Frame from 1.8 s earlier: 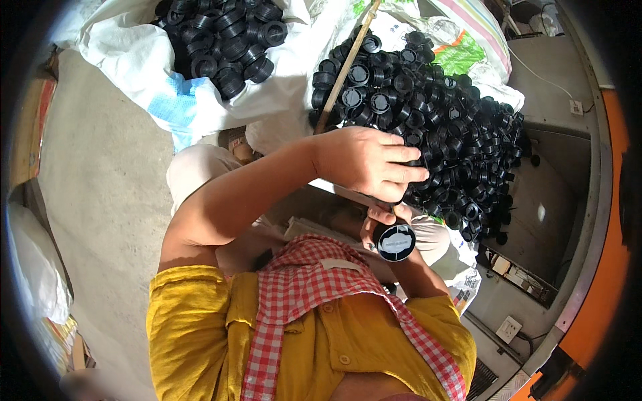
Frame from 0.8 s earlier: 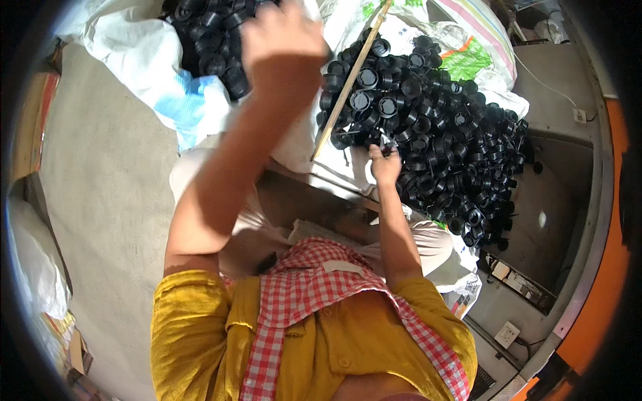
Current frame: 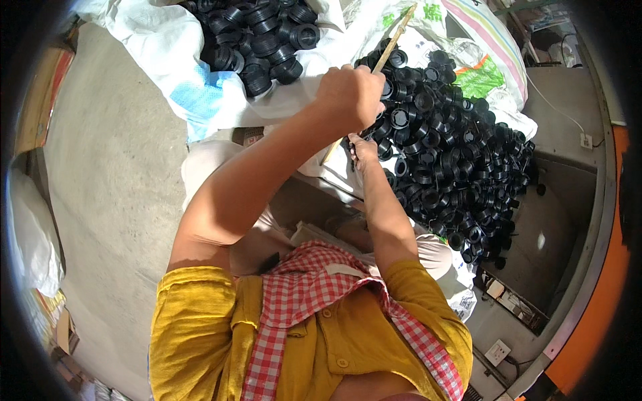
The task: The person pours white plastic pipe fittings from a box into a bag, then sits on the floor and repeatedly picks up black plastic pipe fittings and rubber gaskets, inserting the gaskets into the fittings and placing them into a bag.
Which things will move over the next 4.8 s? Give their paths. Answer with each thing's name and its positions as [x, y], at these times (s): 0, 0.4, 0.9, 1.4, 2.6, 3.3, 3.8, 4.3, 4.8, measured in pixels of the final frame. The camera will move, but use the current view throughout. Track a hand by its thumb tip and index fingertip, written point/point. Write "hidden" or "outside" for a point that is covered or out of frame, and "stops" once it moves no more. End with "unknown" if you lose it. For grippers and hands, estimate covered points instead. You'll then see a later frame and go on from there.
bunch of black plastic sprues: [354, 153] [390, 166] [391, 194] [397, 209] [436, 207] [427, 250] [428, 217] [447, 214] [437, 220]
black plastic threaded cap: hidden hidden [368, 173] [369, 180] [403, 196] [376, 221] [377, 212] [383, 209] [390, 189]
black plastic threaded cap: hidden [393, 162] [400, 179] [399, 190] [399, 215] [401, 229] [397, 204] [421, 190] [408, 200]
left hand: [377, 107]/[374, 81] [382, 135]/[380, 114] [366, 175]/[377, 170] [369, 181]/[370, 174] [399, 204]/[418, 192] [396, 227]/[413, 214] [398, 211]/[412, 193] [386, 193]/[409, 164] [396, 210]/[419, 188]
right hand: [348, 131]/[354, 135] [380, 160]/[383, 161] [395, 199]/[399, 184] [389, 210]/[393, 200] [425, 192]/[425, 196] [419, 222]/[428, 224] [421, 195]/[426, 194] [445, 188]/[448, 191] [433, 189]/[439, 192]

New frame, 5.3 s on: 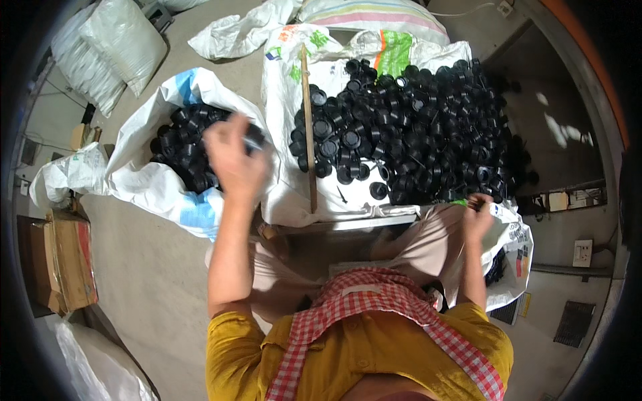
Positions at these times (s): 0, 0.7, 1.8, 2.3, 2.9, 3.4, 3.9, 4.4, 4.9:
wooden stick: [308, 126] [308, 126] [303, 101] [289, 87] [285, 116] [287, 131] [284, 144] stops
black plastic threaded cap: hidden hidden hidden hidden hidden hidden [347, 184] [354, 207] [326, 176]
black plastic threaded cap: hidden hidden hidden hidden hidden [357, 139] [373, 206] [384, 226] hidden
left hand: [252, 149]/[249, 122] [319, 211]/[316, 186] [305, 208]/[294, 194] [278, 180]/[279, 147] [282, 192]/[274, 194] [293, 168]/[291, 166] [352, 189]/[355, 174] [347, 202]/[349, 195] [333, 178]/[337, 162]
right hand: [473, 200]/[478, 196] [503, 188]/[507, 181] [336, 102]/[333, 95] [337, 136]/[322, 123] [307, 139]/[303, 133] [370, 151]/[371, 151] [368, 202]/[384, 166] [365, 216]/[367, 219] [342, 149]/[341, 151]

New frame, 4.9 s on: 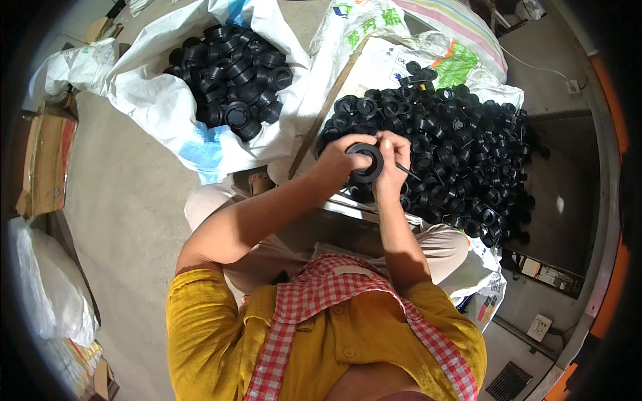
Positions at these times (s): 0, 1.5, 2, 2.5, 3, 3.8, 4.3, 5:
bunch of black plastic sprues: [406, 170] [399, 209] [432, 258] [421, 170] [415, 183] [404, 206] [424, 199] [372, 141]
black plastic threaded cap: hidden [397, 177] [344, 99] [383, 171] hidden hidden hidden hidden
black plastic threaded cap: hidden [402, 243] [416, 293] [384, 192] hidden hidden hidden hidden
black plastic threaded cap: hidden hidden hidden hidden hidden [374, 191] [382, 171] hidden
left hand: [372, 168]/[379, 153] [386, 197]/[387, 193] [364, 126]/[376, 112] [383, 174]/[393, 155] [330, 114]/[333, 68] [372, 193]/[380, 187] [380, 173]/[391, 162] [298, 87]/[299, 52]
right hand: [388, 141]/[386, 142] [402, 215]/[391, 217] [425, 262]/[417, 254] [400, 148]/[400, 137] [385, 123]/[379, 110] [388, 205]/[389, 196] [409, 202]/[399, 199] [365, 145]/[371, 134]

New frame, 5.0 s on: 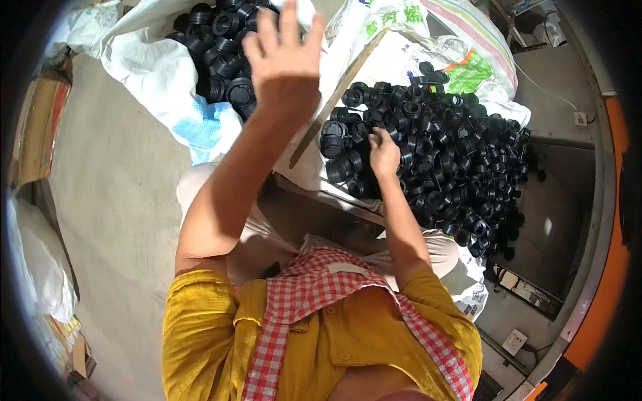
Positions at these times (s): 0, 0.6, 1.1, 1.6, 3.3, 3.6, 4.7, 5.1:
bunch of black plastic sprues: [378, 138] [418, 156] [418, 197] [412, 256] [395, 158] [403, 198] [425, 209] [407, 159]
black plastic threaded cap: hidden [389, 126] [382, 177] [373, 119] hidden hidden hidden hidden
black plastic threaded cap: hidden [396, 160] [396, 210] [404, 296] hidden hidden hidden hidden
black plastic threaded cap: hidden hidden hidden hidden hidden [352, 187] [387, 137] [385, 154]
black plastic threaded cap: hidden hidden hidden hidden [388, 137] [391, 173] [399, 243] hidden
left hand: [318, 73]/[327, 35] [356, 147]/[384, 106] [388, 183]/[388, 180] [378, 136]/[393, 126] [355, 157]/[367, 121] [353, 192]/[366, 186] [383, 152]/[401, 134] [378, 173]/[387, 159]
right hand: [370, 142]/[377, 131] [402, 159]/[405, 155] [389, 199]/[405, 181] [405, 272]/[399, 264] [377, 158]/[383, 160] [401, 200]/[399, 184] [429, 218]/[414, 223] [392, 145]/[400, 146]

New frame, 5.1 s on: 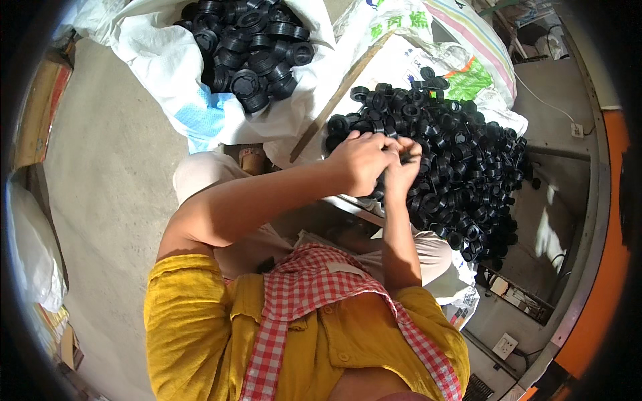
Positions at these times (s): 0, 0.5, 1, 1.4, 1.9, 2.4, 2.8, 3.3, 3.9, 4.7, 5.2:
bunch of black plastic sprues: [406, 157] [344, 134] [390, 192] [393, 213] [406, 235] [423, 160] [384, 141] [412, 163] [426, 173] [418, 178] [436, 232]
black plastic threaded cap: hidden hidden [370, 172] [368, 188] [389, 113] [388, 154] hidden hidden hidden hidden hidden
black plastic threaded cap: hidden hidden hidden [391, 219] [394, 273] hidden hidden hidden hidden hidden hidden
black plastic threaded cap: hidden hidden hidden hidden hidden hidden hidden [390, 156] [390, 143] [388, 150] [357, 60]
black plastic threaded cap: hidden hidden hidden hidden hidden hidden hidden hidden [390, 183] [401, 193] [427, 270]
left hand: [378, 169]/[388, 156] [350, 94]/[358, 53] [390, 160]/[385, 153] [367, 192]/[379, 173] [386, 116]/[403, 101] [385, 155]/[398, 136] [318, 55]/[337, 31] [378, 178]/[385, 134] [387, 148]/[397, 138] [386, 156]/[389, 150] [368, 69]/[376, 52]
right hand: [392, 143]/[400, 144] [336, 145]/[350, 136] [371, 180]/[389, 172] [381, 207]/[386, 198] [398, 254]/[389, 248] [405, 137]/[407, 141] [375, 140]/[379, 135] [391, 160]/[390, 158] [404, 167]/[406, 158] [406, 172]/[410, 164] [429, 242]/[421, 242]

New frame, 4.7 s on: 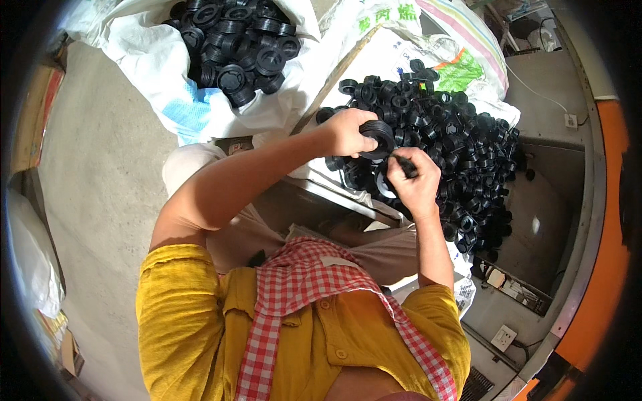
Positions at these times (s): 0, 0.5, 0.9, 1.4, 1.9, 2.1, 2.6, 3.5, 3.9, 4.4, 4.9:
bunch of black plastic sprues: [406, 166] [427, 220] [407, 202] [405, 162] [402, 147] [428, 161] [393, 189] [393, 241] [424, 187] [408, 146] [389, 160]
black plastic threaded cap: [375, 139] [338, 48] [376, 159] [375, 179] hidden hidden hidden hidden hidden hidden hidden
black plastic threaded cap: [389, 182] [419, 259] [393, 175] hidden hidden hidden hidden hidden hidden hidden hidden
black plastic threaded cap: hidden hidden hidden hidden hidden [420, 122] [342, 176] [324, 41] [380, 157] [383, 146] hidden
black plastic threaded cap: hidden hidden hidden hidden hidden [411, 151] [374, 163] [381, 260] [390, 183] hidden hidden
left hand: [374, 146]/[376, 139] [349, 57]/[357, 39] [372, 186]/[385, 174] [370, 171]/[391, 157] [338, 107]/[345, 62] [367, 143]/[357, 120] [346, 181]/[344, 171] [339, 44]/[336, 35] [381, 159]/[390, 150] [378, 151]/[393, 125] [352, 128]/[355, 90]
right hand: [394, 161]/[397, 153] [420, 231]/[412, 231] [398, 172]/[403, 174] [389, 154]/[393, 150] [392, 152]/[402, 155] [416, 152]/[411, 168] [373, 183]/[391, 160] [398, 234]/[387, 238] [413, 168]/[406, 169] [401, 132]/[403, 124] [375, 155]/[381, 163]

